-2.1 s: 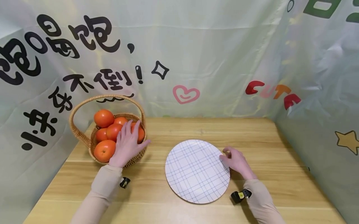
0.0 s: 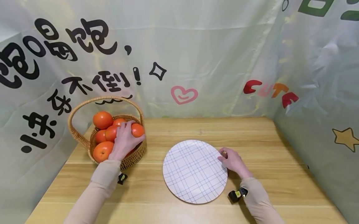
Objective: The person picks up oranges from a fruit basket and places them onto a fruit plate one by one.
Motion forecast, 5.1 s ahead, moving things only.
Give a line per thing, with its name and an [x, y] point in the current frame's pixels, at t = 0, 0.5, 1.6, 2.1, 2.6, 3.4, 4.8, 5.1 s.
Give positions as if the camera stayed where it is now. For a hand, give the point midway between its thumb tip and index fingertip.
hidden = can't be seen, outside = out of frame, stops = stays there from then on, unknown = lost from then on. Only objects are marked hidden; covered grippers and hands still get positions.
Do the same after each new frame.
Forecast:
orange: [135, 132] [140, 129] [159, 136] [170, 144] [181, 149] [187, 147] stops
left hand: [141, 129] [144, 127] [164, 136] [176, 143] [187, 149] [193, 146] [192, 143] [188, 145]

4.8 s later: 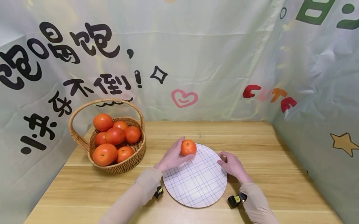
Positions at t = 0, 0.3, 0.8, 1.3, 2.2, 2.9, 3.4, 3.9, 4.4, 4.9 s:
orange: [105, 155] [105, 155] [105, 155] [105, 155] [105, 155] [106, 153] [106, 154] [107, 153] [114, 151] [129, 150]
left hand: [192, 146] [188, 147] [181, 148] [163, 149] [117, 143] [115, 146] [116, 148] [116, 148] [123, 146] [135, 148]

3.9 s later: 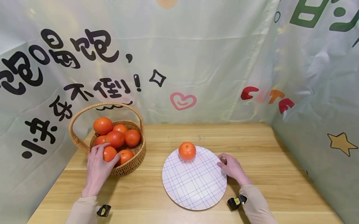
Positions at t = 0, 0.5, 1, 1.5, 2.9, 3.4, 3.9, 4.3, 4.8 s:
orange: [107, 156] [113, 153] [128, 152] [138, 154] [172, 164] [174, 163] stops
left hand: [116, 151] [122, 149] [134, 151] [146, 152] [180, 162] [181, 161] stops

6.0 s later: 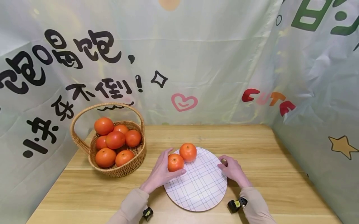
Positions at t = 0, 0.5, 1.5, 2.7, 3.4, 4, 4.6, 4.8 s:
left hand: [182, 160] [173, 155] [134, 139] [120, 136] [119, 136] [120, 136] [122, 136] [123, 135]

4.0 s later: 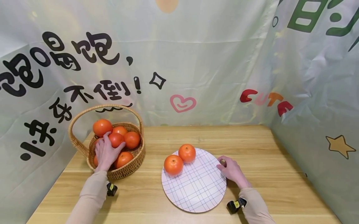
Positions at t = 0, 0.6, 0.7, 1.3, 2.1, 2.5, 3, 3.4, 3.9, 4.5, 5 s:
reddish orange: [115, 141] [117, 140] [119, 139] [124, 137] [139, 140] [144, 141] [152, 144] [157, 148] [165, 154] [171, 158] [178, 163]
left hand: [118, 138] [121, 137] [122, 137] [129, 135] [145, 138] [150, 136] [157, 139] [163, 145] [171, 153] [178, 158] [185, 164]

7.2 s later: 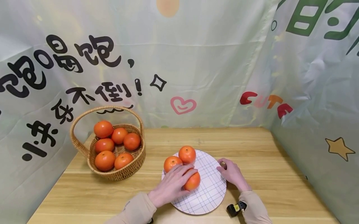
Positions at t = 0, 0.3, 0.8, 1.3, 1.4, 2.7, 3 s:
reddish orange: [191, 180] [190, 180] [190, 179] [191, 176] [191, 175] [191, 173] [191, 173]

